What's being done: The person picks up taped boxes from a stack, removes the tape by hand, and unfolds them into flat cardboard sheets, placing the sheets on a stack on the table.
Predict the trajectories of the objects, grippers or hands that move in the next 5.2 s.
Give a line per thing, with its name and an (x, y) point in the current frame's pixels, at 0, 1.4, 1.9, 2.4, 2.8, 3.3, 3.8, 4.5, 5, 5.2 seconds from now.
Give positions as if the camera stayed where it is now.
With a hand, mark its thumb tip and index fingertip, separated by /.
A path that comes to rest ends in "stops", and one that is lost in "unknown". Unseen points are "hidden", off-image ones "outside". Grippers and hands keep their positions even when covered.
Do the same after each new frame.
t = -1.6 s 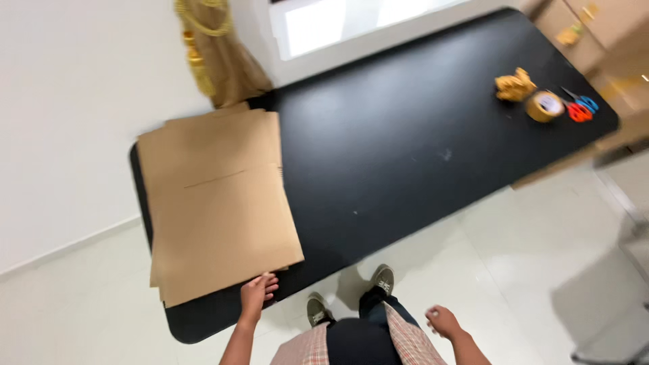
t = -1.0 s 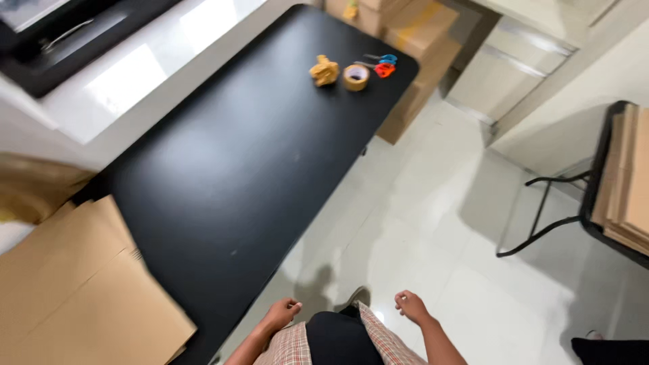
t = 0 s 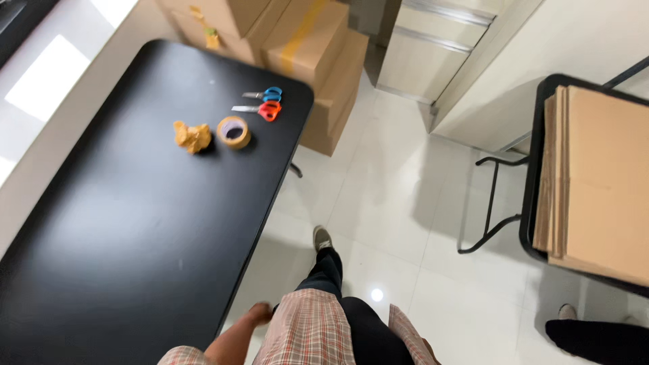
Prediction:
small cardboard box: (304, 39) (312, 54) (326, 25) (268, 99) (208, 193) (155, 245) (120, 255) (82, 247) (74, 246) (84, 252)
peeled yellow-brown packing tape: (301, 32) (311, 41) (326, 11) (279, 81) (218, 168) (139, 231) (105, 241) (55, 240) (47, 243) (60, 250)
left hand: (277, 313)/(273, 318) (312, 79)/(289, 100) (331, 58)/(298, 63) (318, 100)/(280, 85) (278, 180)/(229, 152) (178, 235)/(132, 232) (155, 235)/(117, 238) (111, 256)/(87, 252) (84, 257)/(47, 255) (96, 258)/(63, 258)
right hand: (407, 363)/(412, 363) (347, 41)/(351, 36) (368, 19)/(373, 15) (313, 73)/(311, 85) (277, 164)/(292, 191) (227, 203)/(248, 216) (184, 224)/(205, 218) (115, 236)/(94, 215) (86, 246)/(48, 240) (103, 248)/(68, 243)

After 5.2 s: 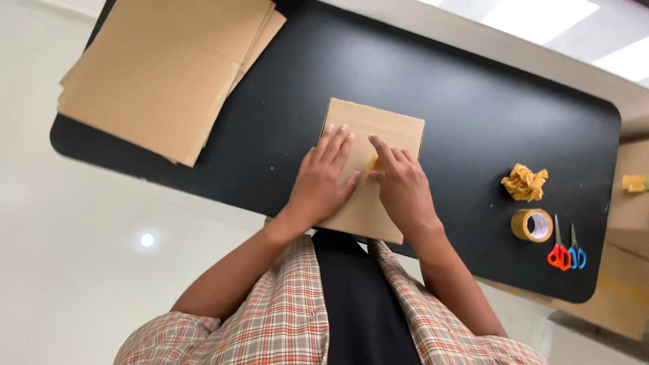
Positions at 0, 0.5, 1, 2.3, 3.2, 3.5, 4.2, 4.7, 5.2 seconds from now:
small cardboard box: (367, 167) (376, 187) (378, 185) (313, 179) (312, 168) (314, 168) (326, 176) (334, 167) (333, 167)
peeled yellow-brown packing tape: (374, 164) (390, 183) (390, 187) (358, 174) (336, 171) (342, 173) (396, 188) (403, 176) (410, 178)
left hand: (358, 173)/(353, 136) (372, 194)/(367, 153) (371, 194)/(365, 152) (279, 163)/(273, 147) (314, 191)/(314, 165) (322, 198)/(328, 175) (310, 180)/(316, 169) (288, 161)/(263, 140) (287, 161)/(263, 143)
right hand: (370, 173)/(372, 137) (388, 191)/(386, 161) (395, 175)/(391, 177) (384, 167)/(398, 153) (333, 194)/(339, 155) (333, 180)/(334, 179) (379, 199)/(412, 159) (400, 176)/(408, 164) (415, 172)/(418, 173)

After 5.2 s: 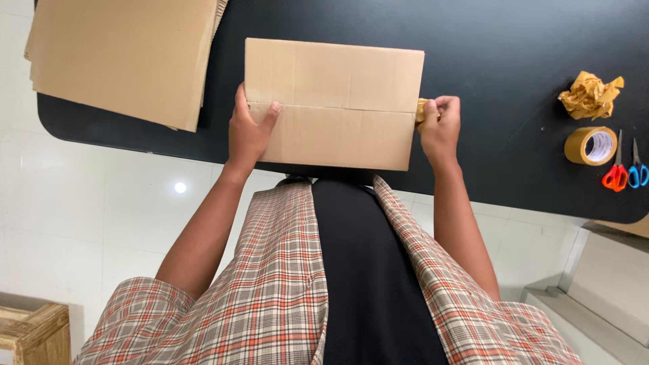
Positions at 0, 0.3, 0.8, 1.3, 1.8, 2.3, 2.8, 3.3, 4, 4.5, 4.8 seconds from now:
small cardboard box: (333, 105) (323, 103) (334, 96) (344, 85) (356, 104) (382, 121) (384, 123) (382, 124) (348, 111) (346, 119) (326, 132)
peeled yellow-brown packing tape: (423, 111) (414, 119) (426, 118) (455, 113) (446, 124) (408, 119) (406, 123) (408, 118) (442, 117) (396, 127) (348, 121)
left hand: (276, 102)/(243, 82) (263, 101)/(231, 82) (262, 96)/(259, 105) (249, 97)/(232, 86) (304, 106)/(287, 79) (352, 119)/(321, 66) (350, 115)/(325, 72) (347, 116)/(322, 73) (304, 98)/(282, 62) (284, 102)/(289, 90) (297, 119)/(273, 66)
right hand: (429, 102)/(433, 103) (436, 108)/(419, 107) (432, 95)/(426, 105) (455, 107)/(458, 77) (428, 106)/(430, 115) (383, 129)/(404, 98) (383, 130)/(403, 109) (389, 130)/(399, 114) (416, 124)/(457, 71) (373, 125)/(383, 121) (337, 116)/(337, 114)

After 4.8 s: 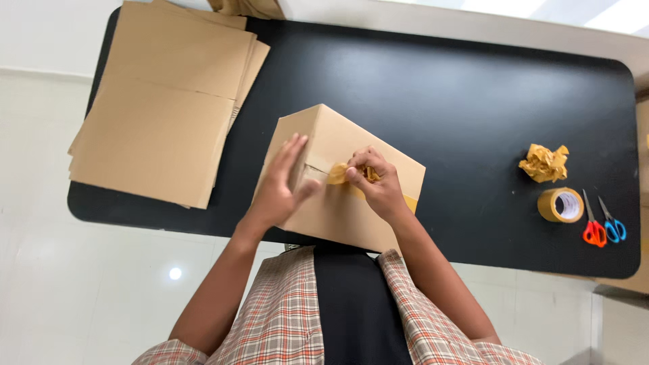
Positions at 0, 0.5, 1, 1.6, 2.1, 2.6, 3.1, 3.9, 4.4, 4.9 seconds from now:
small cardboard box: (337, 180) (344, 185) (346, 184) (340, 178) (336, 174) (337, 176) (332, 174) (450, 193) (404, 179) (396, 155)
peeled yellow-brown packing tape: (355, 174) (352, 153) (398, 168) (425, 184) (445, 166) (451, 190) (463, 206) (556, 211) (572, 139) (530, 151)
left hand: (314, 168)/(296, 132) (318, 195)/(315, 165) (320, 193)/(313, 163) (316, 187)/(306, 160) (312, 184)/(303, 157) (312, 183)/(295, 155) (308, 185)/(292, 155) (415, 213)/(406, 177) (374, 195)/(356, 171) (382, 190)/(378, 169)
right hand: (345, 171)/(345, 169) (370, 165)/(392, 145) (387, 186)/(387, 187) (417, 208)/(426, 170) (402, 193)/(412, 171) (427, 184)/(426, 194) (450, 197)/(460, 201) (530, 224)/(528, 217) (511, 155)/(532, 157) (513, 158)/(513, 164)

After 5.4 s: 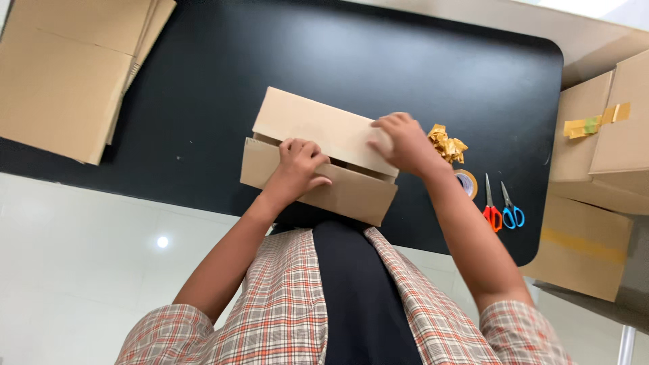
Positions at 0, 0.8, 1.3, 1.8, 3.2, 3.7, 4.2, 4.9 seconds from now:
small cardboard box: (322, 157) (363, 158) (353, 169) (352, 162) (365, 168) (372, 128) (365, 123) (354, 162)
left hand: (326, 188)/(325, 159) (337, 219)/(335, 225) (341, 199)/(327, 184) (276, 166)/(295, 137) (267, 100)/(303, 103) (232, 117)/(281, 102) (255, 161)/(268, 125) (294, 186)/(316, 200)
right hand: (373, 136)/(374, 123) (418, 105)/(429, 65) (366, 176)/(385, 174) (366, 205)/(374, 184) (465, 132)/(448, 136) (493, 146)/(483, 131) (477, 143)/(460, 137) (391, 201)/(381, 181)

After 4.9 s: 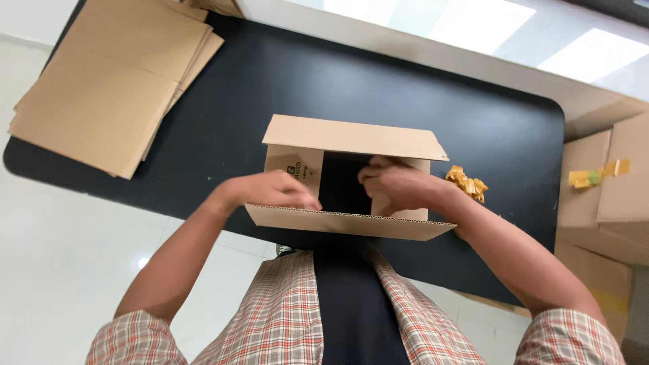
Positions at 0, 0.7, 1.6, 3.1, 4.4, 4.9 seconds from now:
small cardboard box: (350, 177) (342, 165) (329, 139) (300, 70) (240, 84) (319, 79)
left hand: (294, 200)/(315, 213) (217, 192)/(230, 160) (241, 160)/(228, 161) (228, 131)/(222, 133) (227, 156)/(224, 161) (241, 98)/(228, 92)
right hand: (386, 215)/(376, 197) (422, 165)/(433, 151) (421, 131)/(447, 133) (348, 77)/(359, 54) (358, 182)/(358, 172) (412, 155)/(415, 157)

